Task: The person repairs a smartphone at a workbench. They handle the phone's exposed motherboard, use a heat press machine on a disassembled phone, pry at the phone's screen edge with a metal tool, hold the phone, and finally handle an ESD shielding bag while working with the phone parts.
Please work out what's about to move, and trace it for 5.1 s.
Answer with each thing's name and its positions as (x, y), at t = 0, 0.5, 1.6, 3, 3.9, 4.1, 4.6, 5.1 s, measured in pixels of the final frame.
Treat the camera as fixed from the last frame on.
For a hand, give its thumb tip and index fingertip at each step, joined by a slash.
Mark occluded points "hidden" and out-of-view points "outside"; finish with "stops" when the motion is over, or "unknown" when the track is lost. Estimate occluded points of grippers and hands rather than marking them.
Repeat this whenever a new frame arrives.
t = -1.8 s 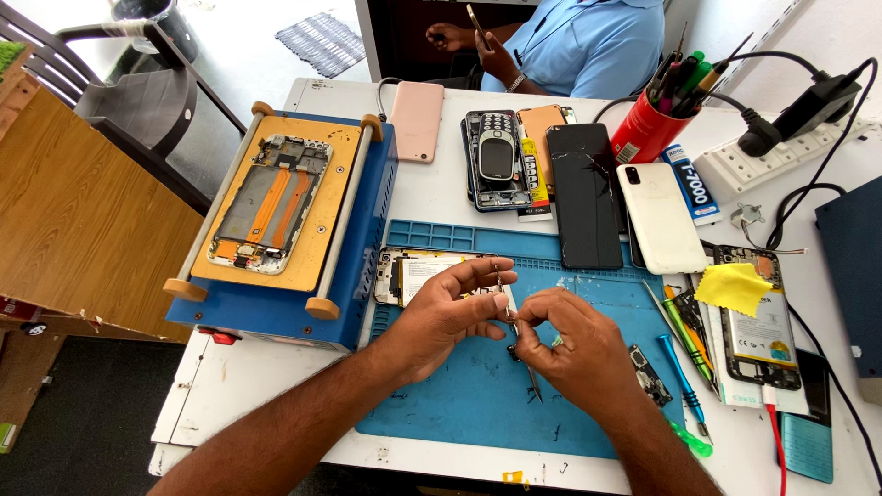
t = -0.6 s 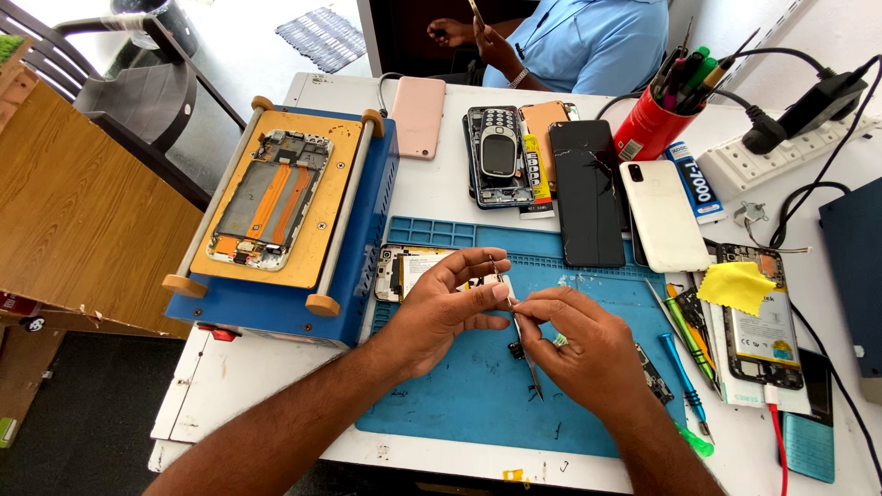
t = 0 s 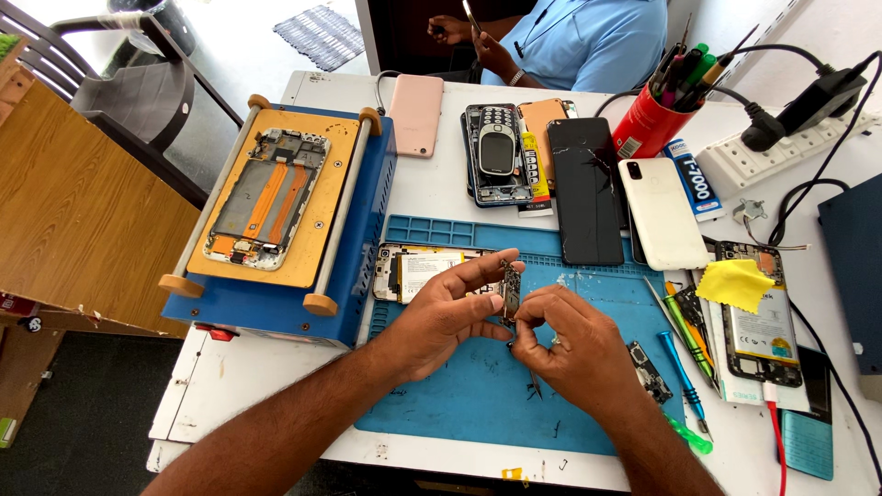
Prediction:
phone motherboard: (510, 295) (485, 292) (459, 282) (492, 296) (489, 296) (492, 297) (500, 298) (498, 294)
left hand: (499, 298)/(515, 258) (459, 302)/(489, 251) (432, 280)/(463, 246) (473, 323)/(500, 275) (480, 318)/(489, 262) (480, 317)/(490, 261) (488, 321)/(498, 259) (485, 318)/(496, 253)
right hand: (519, 331)/(524, 323) (518, 328)/(514, 323) (504, 290)/(506, 282) (505, 312)/(509, 314) (512, 314)/(522, 316) (518, 315)/(527, 314) (569, 308)/(545, 313) (546, 311)/(543, 293)

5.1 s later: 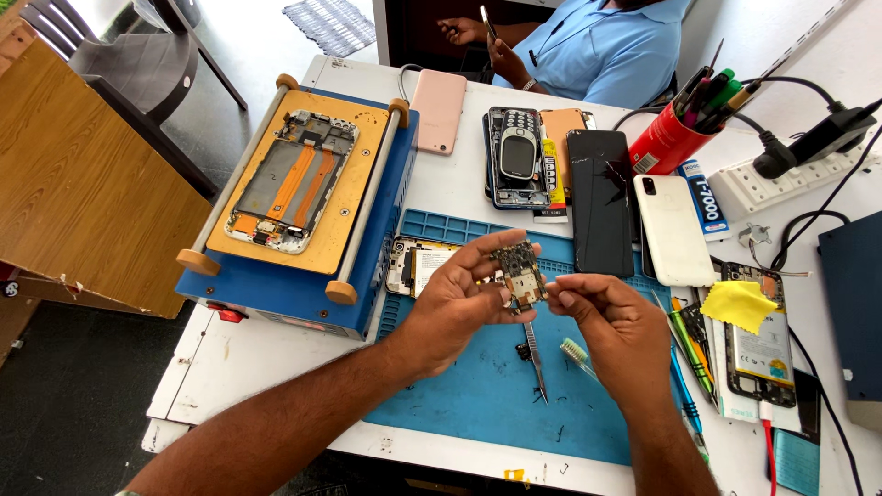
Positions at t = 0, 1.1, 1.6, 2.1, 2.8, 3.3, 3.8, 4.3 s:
phone motherboard: (520, 276) (514, 265) (517, 272) (527, 293) (529, 294) stops
flat silver scalpel: (533, 357) (607, 267) (628, 272) (654, 296) (654, 299) (627, 280) (624, 283) (646, 289)
left hand: (508, 296)/(521, 236) (520, 286)/(512, 232) (527, 294)/(522, 253) (536, 317)/(531, 274) stops
right hand: (564, 296)/(562, 279) (589, 300)/(602, 268) (577, 298)/(578, 288) (583, 307)/(589, 295) (579, 311)/(588, 297) (570, 313)/(570, 297) (584, 308)/(582, 292) (581, 311)/(585, 298)

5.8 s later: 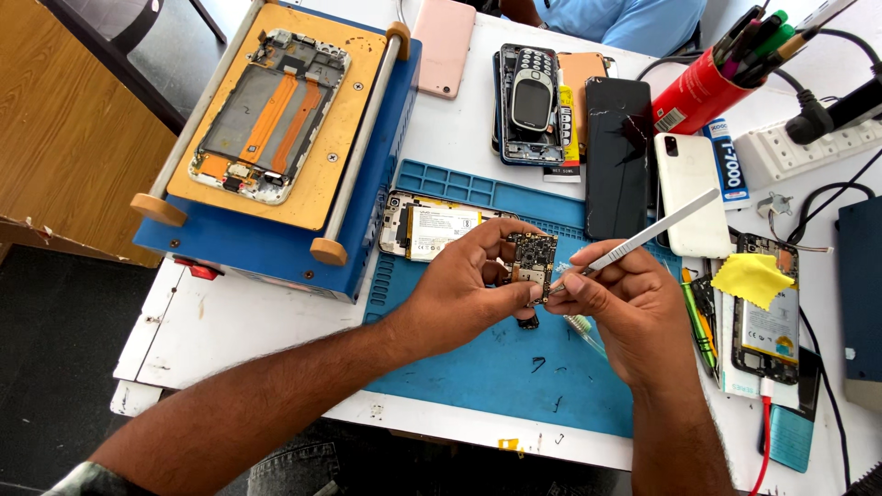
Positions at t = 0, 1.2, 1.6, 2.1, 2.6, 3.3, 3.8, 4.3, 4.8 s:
phone motherboard: (531, 266) (520, 245) (525, 247) (527, 249) (527, 244) (537, 247) (556, 289) (553, 287) (573, 261)
flat silver scalpel: (634, 242) (624, 274) (580, 296) (571, 324) hidden hidden hidden hidden (520, 308)
left hand: (538, 288)/(540, 241) (528, 267)/(523, 221) (529, 273)/(523, 223) (536, 270)/(531, 223) (507, 231)/(531, 216) (497, 227)/(536, 222) (530, 268)/(559, 270) (548, 290)/(559, 248) (535, 256)/(558, 223)
right hand: (579, 276)/(577, 257) (576, 276)/(571, 262) (546, 278)/(555, 261) (549, 281)/(564, 282) (598, 265)/(584, 281) (527, 299)/(542, 290) (602, 257)/(585, 246) (586, 278)/(586, 253) (623, 259)/(621, 247)

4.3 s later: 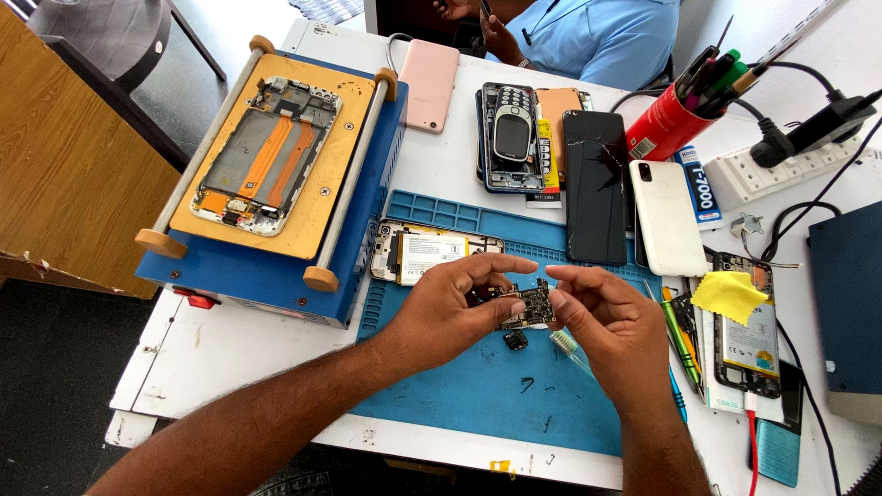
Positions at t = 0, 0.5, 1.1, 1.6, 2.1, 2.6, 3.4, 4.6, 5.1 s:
phone motherboard: (526, 307) (542, 282) (548, 285) (548, 287) (540, 286) (537, 284) (506, 388) (501, 382) (501, 382)
white phone screen assembly with orange flex cables on the back: (266, 154) (266, 154) (266, 154) (266, 154) (266, 154) (266, 154) (266, 154) (266, 154) (279, 184)
left hand: (521, 310)/(530, 271) (507, 279)/(528, 248) (502, 273)/(531, 246) (499, 273)/(528, 246) (501, 273)/(526, 241) (506, 283)/(523, 245) (465, 401)/(492, 362) (276, 319)/(260, 210) (241, 286)/(260, 244)
right hand: (556, 298)/(556, 275) (588, 280)/(587, 269) (593, 281)/(591, 261) (590, 285)/(589, 266) (611, 276)/(587, 262) (591, 278)/(578, 265) (526, 396)/(519, 374) (530, 403)/(532, 380) (532, 406)/(533, 384)

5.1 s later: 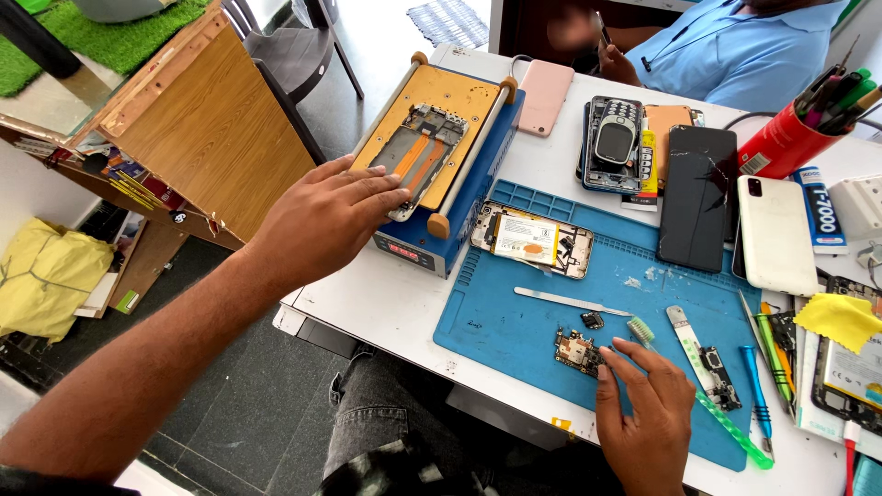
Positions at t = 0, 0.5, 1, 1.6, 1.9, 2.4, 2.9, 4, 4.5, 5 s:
white phone screen assembly with orange flex cables on the back: (418, 158) (487, 223) (627, 343) (651, 324) (644, 326) (645, 336) (652, 330) (573, 262) (568, 261) (532, 217)
flat metal pry tool with green lettering: (692, 350) (692, 350) hidden hidden hidden hidden hidden (682, 348) (737, 354) (712, 338)
black phone speaker module: (719, 378) (719, 378) (719, 378) hidden hidden hidden hidden (707, 381) (756, 410) (745, 390)
left hand: (385, 223)/(404, 193) (410, 233)/(414, 212) (534, 278)/(580, 301) (338, 234)/(341, 203) (347, 241)/(341, 204) (351, 246)/(338, 202) (572, 265)/(584, 312) (544, 218)/(610, 231) (541, 216)/(607, 231) (499, 185)/(570, 186)
right hand: (603, 372)/(606, 353) (631, 373)/(654, 325) (667, 324)/(664, 295) (718, 301)/(679, 273) (705, 304)/(670, 283) (706, 304)/(663, 280) (702, 307)/(673, 274) (679, 369)/(698, 354) (760, 367)/(763, 356) (730, 348)/(734, 340)

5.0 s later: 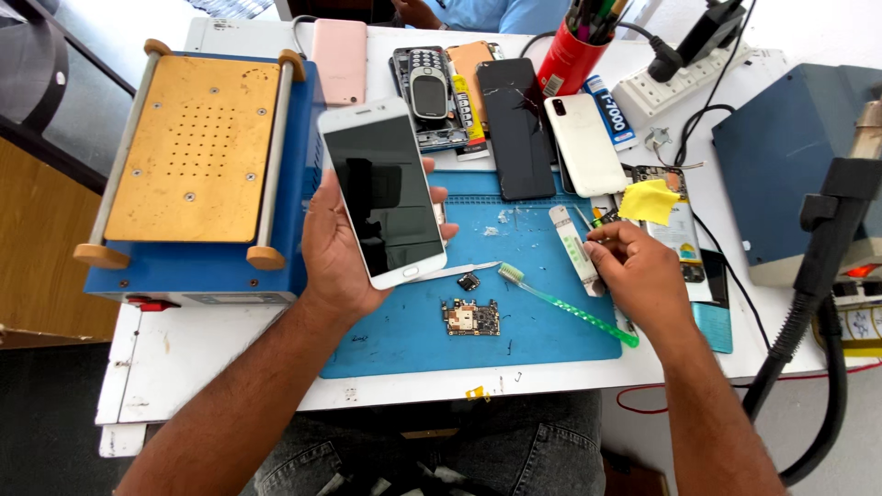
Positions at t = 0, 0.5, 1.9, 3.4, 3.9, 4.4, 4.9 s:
flat silver scalpel: (449, 271) (451, 268) (617, 267) (550, 285) (528, 297) (529, 284) (508, 285)
white phone screen assembly with orange flex cables on the back: (383, 193) (387, 193) (457, 282) (446, 287) (442, 274) (432, 258) (418, 262)
left hand: (328, 174)/(405, 150) (329, 171)/(409, 150) (403, 217)/(492, 231) (390, 247)/(459, 242) (385, 236)/(448, 221) (381, 203)/(445, 180) (364, 192)/(437, 191)
right hand: (589, 249)/(589, 240) (485, 279)/(475, 263) (563, 248)/(569, 243) (495, 245)/(517, 255) (483, 242)/(503, 255) (477, 226)/(489, 238) (452, 227)/(469, 242)

